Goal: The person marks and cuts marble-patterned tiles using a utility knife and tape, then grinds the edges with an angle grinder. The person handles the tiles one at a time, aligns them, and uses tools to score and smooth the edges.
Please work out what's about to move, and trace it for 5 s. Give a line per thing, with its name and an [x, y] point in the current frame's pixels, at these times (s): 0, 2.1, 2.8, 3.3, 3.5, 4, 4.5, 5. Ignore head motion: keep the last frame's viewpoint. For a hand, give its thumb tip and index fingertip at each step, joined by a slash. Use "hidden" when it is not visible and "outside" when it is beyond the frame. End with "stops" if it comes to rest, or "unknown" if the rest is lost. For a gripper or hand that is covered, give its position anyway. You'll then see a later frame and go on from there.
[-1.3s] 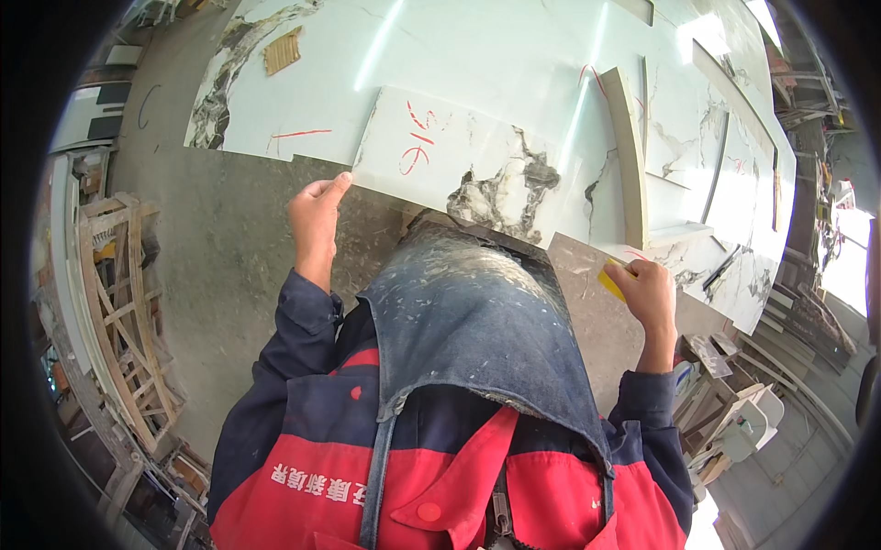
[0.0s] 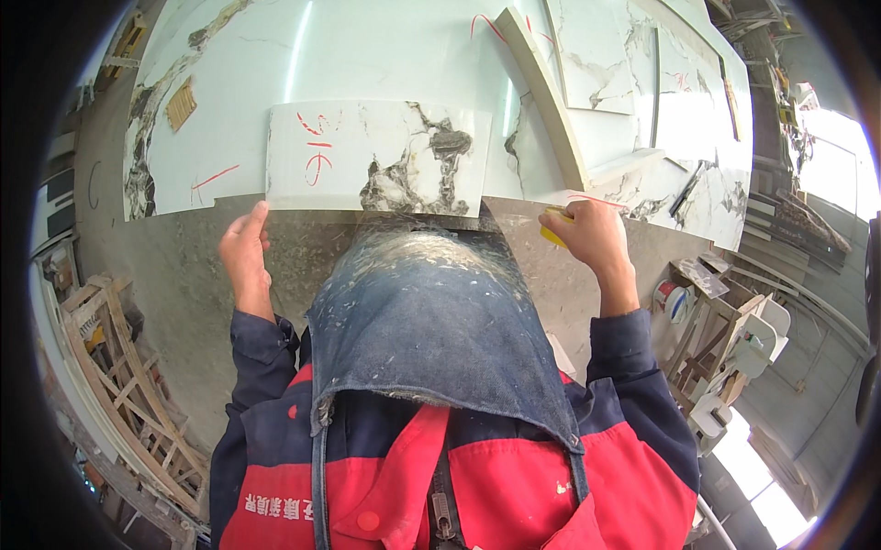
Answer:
yellow tape roll: [555, 228] [550, 227] [555, 229] [540, 221] [533, 215] [516, 203] [546, 215] [534, 218]
black utility knife: [684, 194] [684, 194] [684, 194] [684, 194] [684, 194] [684, 194] [678, 192] [442, 236]
left hand: [262, 203]/[262, 213] [463, 195]/[460, 207] [258, 208]/[253, 207] [457, 252]/[467, 196] [476, 237]/[502, 190] [666, 205]/[679, 184] [669, 194]/[661, 180] [427, 253]/[411, 252]
right hand: [544, 218]/[571, 226] [540, 219]/[564, 221] [545, 216]/[570, 221] [533, 213]/[556, 218] [527, 209]/[541, 212] [484, 176]/[477, 164] [512, 191]/[514, 171] [532, 222]/[541, 214]

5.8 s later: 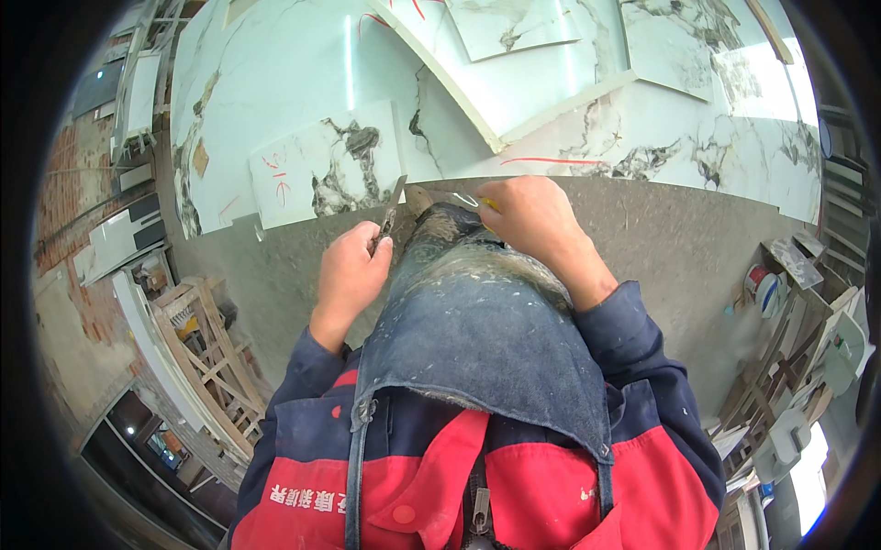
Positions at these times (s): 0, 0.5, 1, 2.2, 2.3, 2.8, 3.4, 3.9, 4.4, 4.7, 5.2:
yellow tape roll: [490, 206] [490, 214] [491, 217] [490, 221] [490, 221] [491, 220] [491, 221] [489, 218] [501, 223] [516, 234] [326, 120]
black utility knife: [384, 228] [392, 230] [382, 228] [394, 230] [395, 231] [395, 231] [384, 236] [380, 222] [370, 218] [308, 239] [241, 256]
left hand: [387, 241]/[378, 245] [396, 245]/[384, 251] [385, 240]/[379, 243] [397, 244]/[390, 249] [398, 245]/[390, 250] [400, 243]/[388, 253] [385, 248]/[375, 251] [377, 238]/[366, 241] [367, 236]/[357, 242] [315, 246]/[317, 253] [243, 256]/[253, 250]
right hand: [489, 208]/[487, 199] [487, 210]/[489, 202] [489, 210]/[490, 203] [489, 214]/[488, 205] [489, 214]/[489, 204] [487, 212]/[489, 202] [489, 212]/[494, 210] [487, 210]/[494, 208] [494, 216]/[497, 202] [507, 221]/[508, 203] [328, 164]/[310, 150]

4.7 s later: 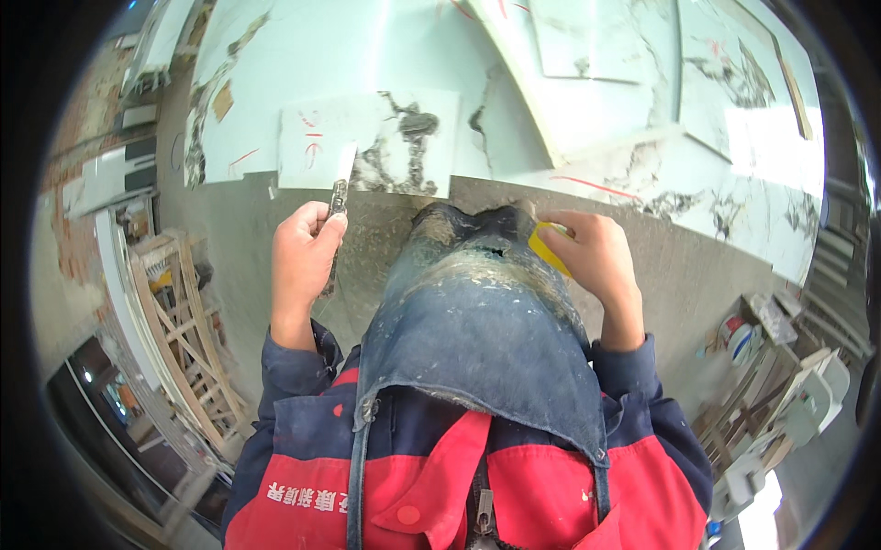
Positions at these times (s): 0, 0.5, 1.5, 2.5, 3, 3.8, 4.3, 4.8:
yellow tape roll: [549, 246] [388, 89] [391, 103] stops
black utility knife: [337, 206] [261, 208] [282, 182] [282, 194] [279, 201] [267, 87] stops
left hand: [342, 216]/[342, 224] [254, 210]/[265, 207] [273, 190]/[283, 184] [304, 177]/[309, 186] [302, 175]/[304, 185] [227, 178]/[233, 174] [259, 194]/[259, 181] [304, 211]/[322, 188]
right hand: [546, 233]/[546, 215] [380, 134]/[365, 115] [280, 212]/[293, 175] [291, 240]/[304, 198] [289, 249]/[305, 213] [253, 176]/[273, 149] [261, 182]/[269, 179] [336, 219]/[341, 220]

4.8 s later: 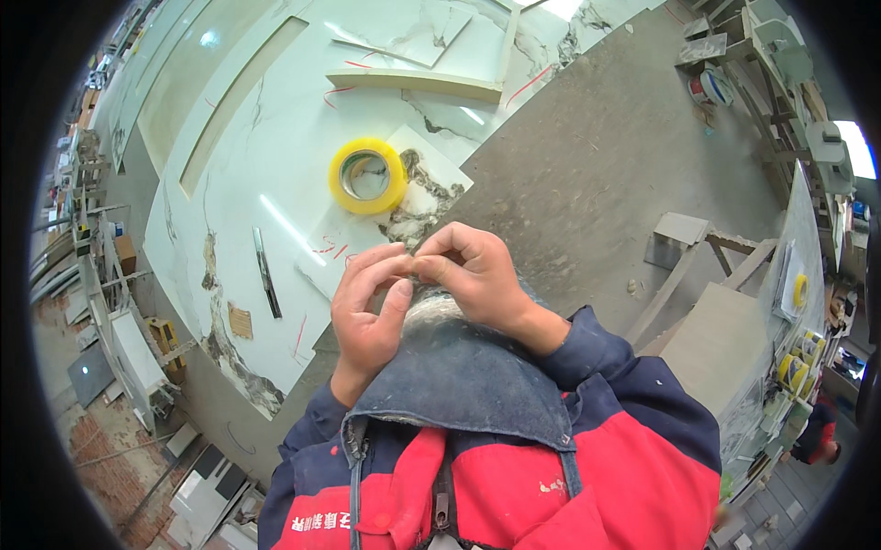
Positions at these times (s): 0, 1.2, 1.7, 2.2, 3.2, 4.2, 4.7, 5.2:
marble-patterned tile with red numbers: [385, 217] [376, 222] [380, 222] [387, 221] [329, 215] [311, 421] [332, 383] [333, 358]
left hand: [396, 280]/[391, 249] [354, 215]/[335, 193] [347, 231]/[328, 217] [347, 232]/[329, 217] [301, 240]/[303, 223] [296, 459]/[284, 433] [313, 418]/[306, 392] [314, 397]/[309, 371]
right hand: [425, 257]/[429, 257] [514, 210]/[520, 213] [501, 217]/[507, 217] [442, 244]/[435, 237] [367, 220]/[365, 213] [341, 383]/[329, 384] [349, 357]/[349, 345] [354, 328]/[355, 316]

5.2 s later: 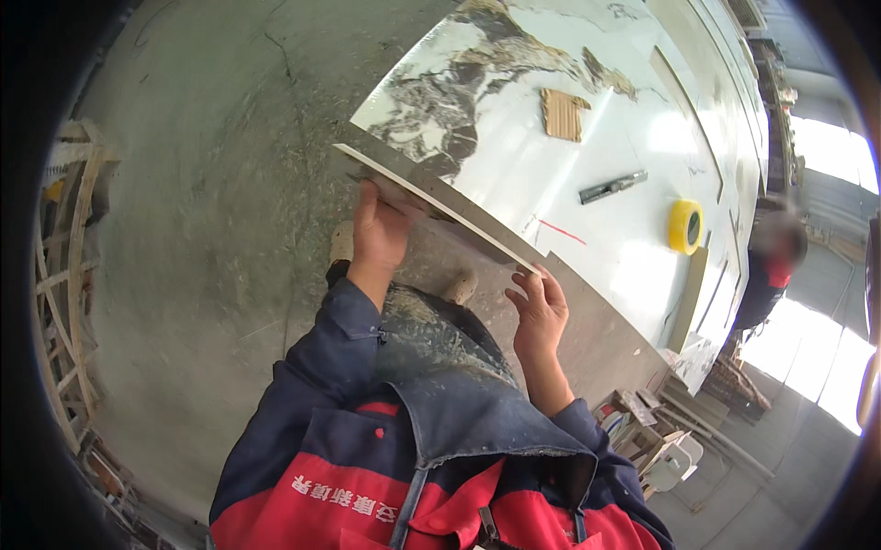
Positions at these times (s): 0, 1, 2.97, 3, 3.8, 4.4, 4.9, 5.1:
marble-patterned tile with red numbers: [438, 217] [451, 194] [452, 194] [451, 193] [435, 204] [428, 195] [428, 195] [436, 199]
left hand: [359, 186]/[383, 162] [387, 163]/[410, 144] [388, 165]/[413, 146] [388, 165]/[413, 146] [362, 152]/[393, 142] [365, 152]/[397, 147] [372, 157]/[389, 153] [391, 167]/[391, 153]
right hand: [532, 275]/[529, 264] [551, 263]/[544, 253] [559, 259]/[549, 251] [559, 260]/[549, 251] [526, 250]/[525, 245] stops

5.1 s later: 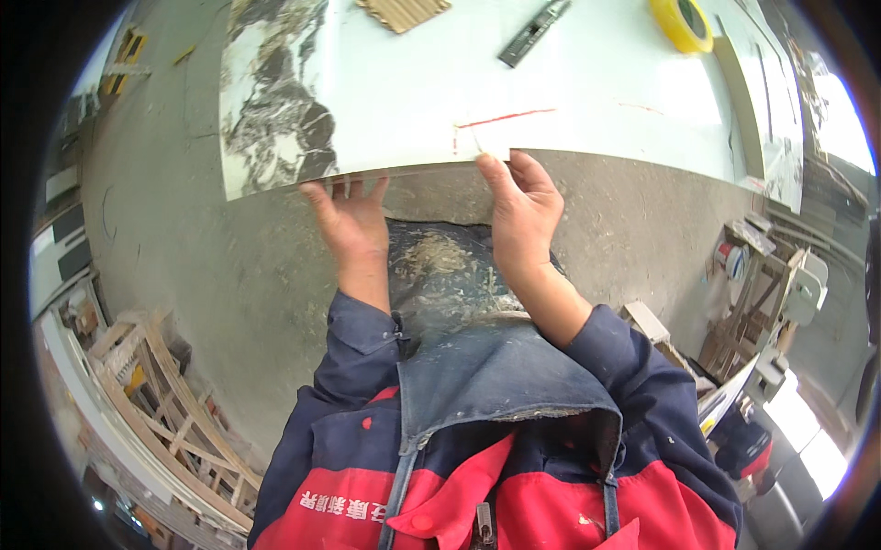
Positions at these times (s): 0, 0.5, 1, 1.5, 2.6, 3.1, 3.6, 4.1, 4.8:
left hand: [301, 190]/[320, 159] [311, 185]/[327, 158] [308, 182]/[324, 162] [301, 185]/[313, 166] [322, 179]/[328, 165] [325, 176]/[324, 172] [296, 181]/[300, 189] [253, 191]/[271, 182] [427, 238]/[385, 175]
right hand: [484, 157]/[490, 150] [488, 157]/[492, 153] [475, 157]/[486, 155] [490, 148]/[493, 151] [478, 178]/[483, 156] [480, 162]/[483, 153] [486, 161]/[487, 156] [482, 162]/[486, 154] [467, 161]/[469, 157]

